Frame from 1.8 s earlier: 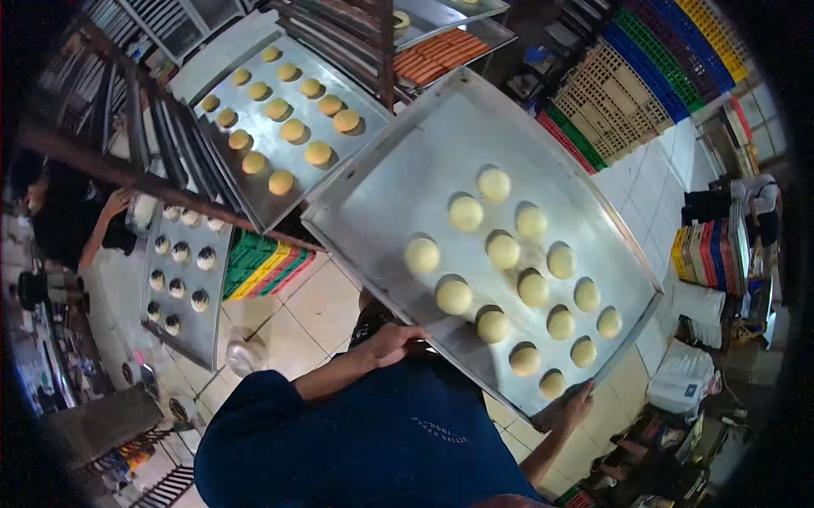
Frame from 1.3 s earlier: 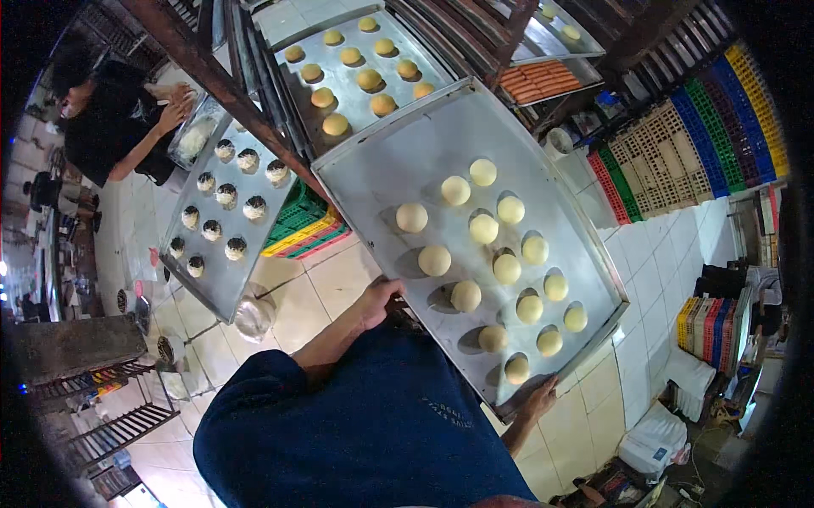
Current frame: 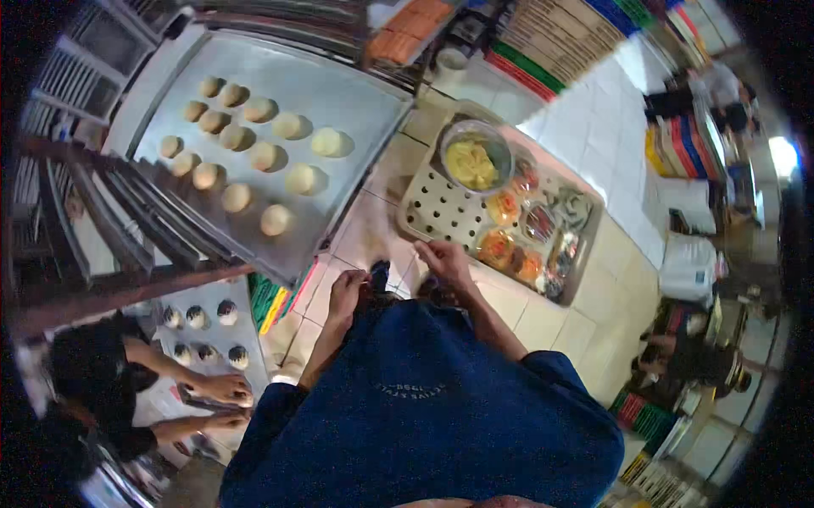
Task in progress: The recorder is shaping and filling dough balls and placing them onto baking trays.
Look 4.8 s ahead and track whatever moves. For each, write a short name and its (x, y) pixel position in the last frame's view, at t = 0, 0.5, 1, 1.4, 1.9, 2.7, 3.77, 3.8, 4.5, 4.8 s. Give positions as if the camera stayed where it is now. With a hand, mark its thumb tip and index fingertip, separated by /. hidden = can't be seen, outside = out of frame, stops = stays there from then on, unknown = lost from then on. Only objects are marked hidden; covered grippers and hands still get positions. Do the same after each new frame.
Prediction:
metal bowl of yellow filling: (476, 157) (476, 161) (454, 208) (456, 213) (454, 212) (457, 212) (455, 213) (457, 213) (464, 210) (464, 211)
left hand: (359, 271)/(366, 274) (377, 267)/(384, 269) (427, 232)/(414, 227) (423, 224)/(408, 222) (427, 232)/(413, 215) (426, 229)/(413, 215) (422, 230)/(414, 215) (423, 229)/(415, 214) (436, 226)/(421, 209) (435, 229)/(421, 218)
right hand: (417, 251)/(421, 244) (459, 201)/(455, 187) (464, 210)/(467, 196) (450, 210)/(458, 203) (454, 205)/(458, 199) (442, 220)/(442, 217) (451, 210)/(451, 212) (451, 209)/(450, 210) (455, 247)/(448, 228) (468, 235)/(467, 211)

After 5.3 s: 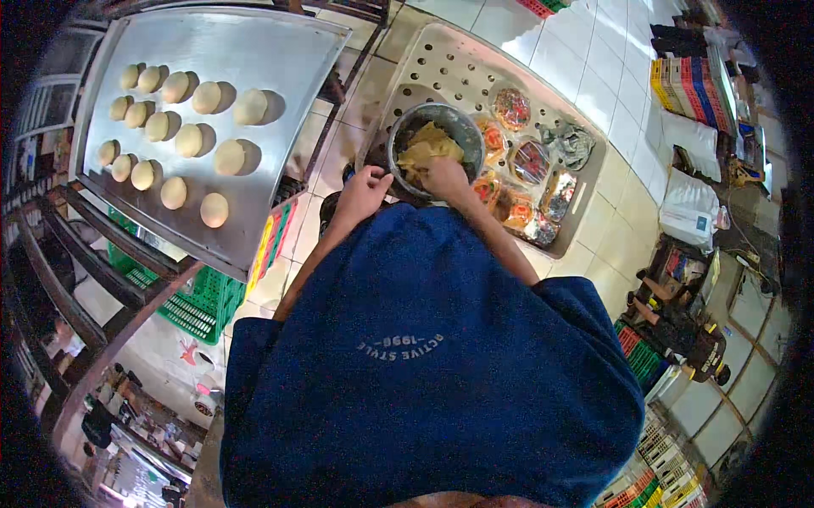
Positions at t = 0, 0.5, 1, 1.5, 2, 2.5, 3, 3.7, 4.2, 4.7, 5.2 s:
pale dough ball: (214, 210) (214, 210) (214, 210) (214, 210) (214, 210) (214, 210) (220, 213) (327, 167) (395, 143) (376, 149) (360, 153)
left hand: (388, 178)/(378, 175) (381, 185)/(373, 182) (377, 181)/(370, 178) (385, 174)/(379, 172) (372, 181)/(368, 176) (273, 207)/(264, 197) (231, 206)/(201, 208) (305, 154)/(329, 143) (369, 128)/(394, 115) (350, 137)/(372, 121) (308, 148)/(354, 125)
right hand: (423, 175)/(423, 166) (416, 174)/(414, 160) (444, 153)/(446, 141) (422, 166)/(423, 153) (434, 152)/(436, 148) (452, 146)/(447, 139) (437, 156)/(435, 147) (434, 155)/(432, 132) (411, 159)/(416, 133) (422, 164)/(400, 124) (428, 203)/(420, 143)

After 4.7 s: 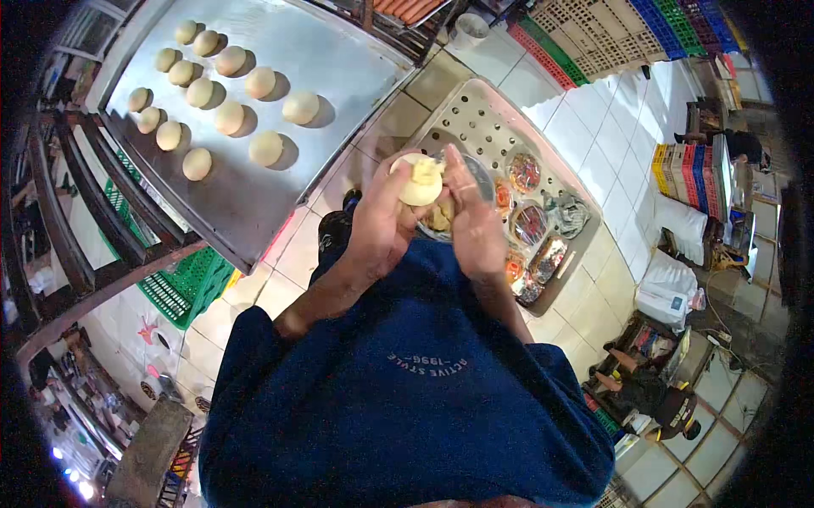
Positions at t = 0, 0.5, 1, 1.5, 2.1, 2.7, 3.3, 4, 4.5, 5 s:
pale dough ball: (417, 180) (402, 181) (424, 218) (428, 234) (430, 228) (421, 219) (423, 213) (433, 207) (432, 202) (431, 194)
left hand: (400, 163)/(421, 155) (359, 162)/(405, 153) (441, 248)/(438, 197) (438, 268)/(444, 214) (441, 258)/(443, 203) (404, 191)/(427, 189) (399, 183)/(427, 183) (421, 182)/(434, 179) (419, 183)/(436, 179) (409, 176)/(434, 174)
right hand: (460, 204)/(448, 165) (456, 240)/(460, 186) (456, 211)/(461, 185) (433, 217)/(432, 176) (440, 198)/(433, 177) (441, 200)/(444, 175) (450, 200)/(451, 180) (431, 213)/(455, 182) (443, 202)/(458, 183) (473, 194)/(473, 177)

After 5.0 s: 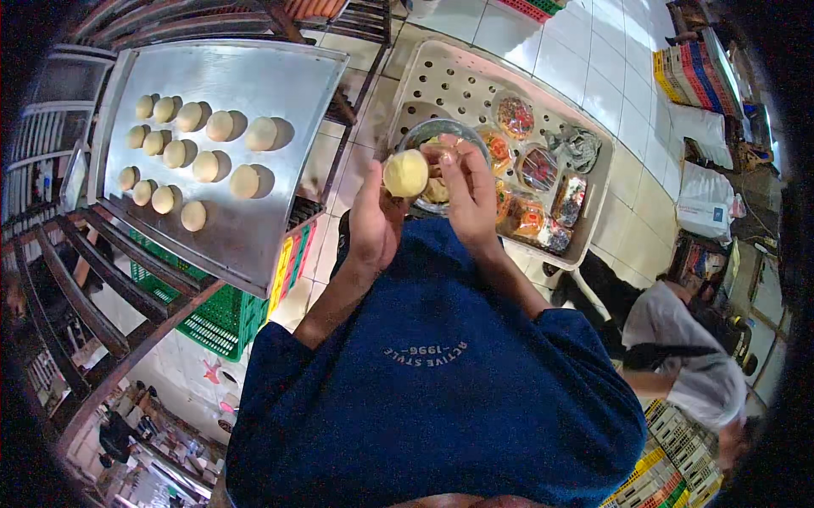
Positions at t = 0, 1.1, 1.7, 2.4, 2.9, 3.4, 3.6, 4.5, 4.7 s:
pale dough ball: (404, 174) (400, 184) (397, 179) (395, 181) (411, 195) (400, 188) (390, 181) (345, 182) (276, 218)
left hand: (376, 164)/(402, 152) (370, 169)/(402, 157) (365, 170)/(397, 155) (344, 173)/(391, 150) (343, 178)/(417, 168) (340, 177)/(405, 161) (330, 180)/(390, 154) (287, 188)/(338, 158) (231, 217)/(268, 196)
right hand: (443, 161)/(440, 143) (424, 165)/(427, 150) (420, 169)/(429, 148) (427, 157)/(421, 140) (417, 183)/(415, 142) (428, 183)/(424, 150) (396, 225)/(393, 179) (404, 224)/(393, 198) (448, 178)/(439, 163)

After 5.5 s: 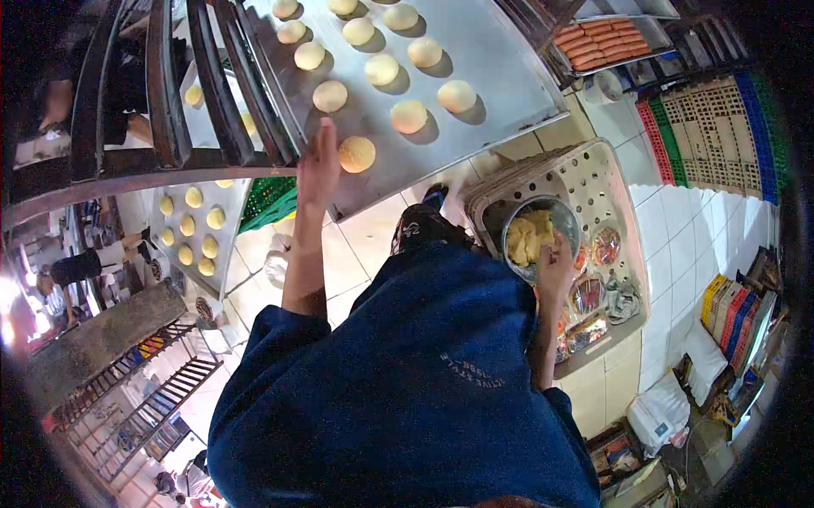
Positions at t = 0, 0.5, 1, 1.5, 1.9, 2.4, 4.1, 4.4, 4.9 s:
pale dough ball: (408, 117) (408, 117) (408, 117) (408, 117) (408, 117) (408, 117) (402, 122) (413, 160) (437, 191)
left hand: (330, 127)/(341, 133) (442, 227)/(446, 210) (441, 234)/(440, 211) (457, 233)/(458, 207) (464, 228)/(466, 203) (455, 229)/(457, 202) (422, 125)/(394, 100) (406, 142)/(418, 136) (438, 179)/(446, 170)
right hand: (547, 246)/(552, 241) (534, 250)/(541, 245) (516, 243)/(515, 240) (530, 251)/(536, 243) (557, 246)/(560, 247) (538, 233)/(541, 227) (553, 247)/(569, 239) (528, 219)/(531, 218) (505, 241)/(504, 229)

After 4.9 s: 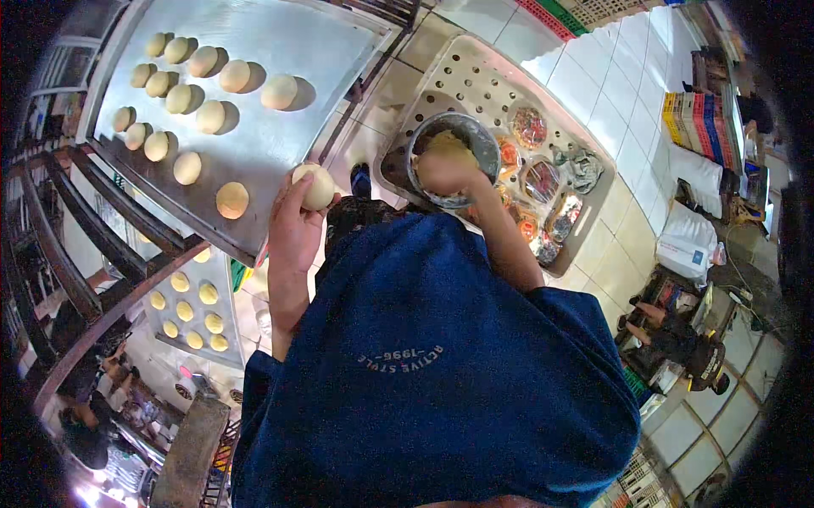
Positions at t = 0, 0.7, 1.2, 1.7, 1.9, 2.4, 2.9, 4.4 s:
pale dough ball: (312, 187) (340, 178) (338, 182) (329, 183) (351, 175) (422, 157) (429, 155) (420, 163)
left hand: (301, 177)/(308, 164) (338, 166)/(342, 157) (335, 171)/(338, 162) (327, 170)/(332, 161) (337, 160)/(348, 155) (382, 129)/(429, 134) (394, 134)/(433, 131) (406, 162)/(408, 133)
right hand: (425, 182)/(419, 171) (463, 170)/(464, 142) (466, 161)/(465, 150) (470, 155)/(469, 141) (485, 160)/(480, 143) (454, 174)/(454, 158) (448, 171)/(450, 161) (438, 166)/(466, 139)

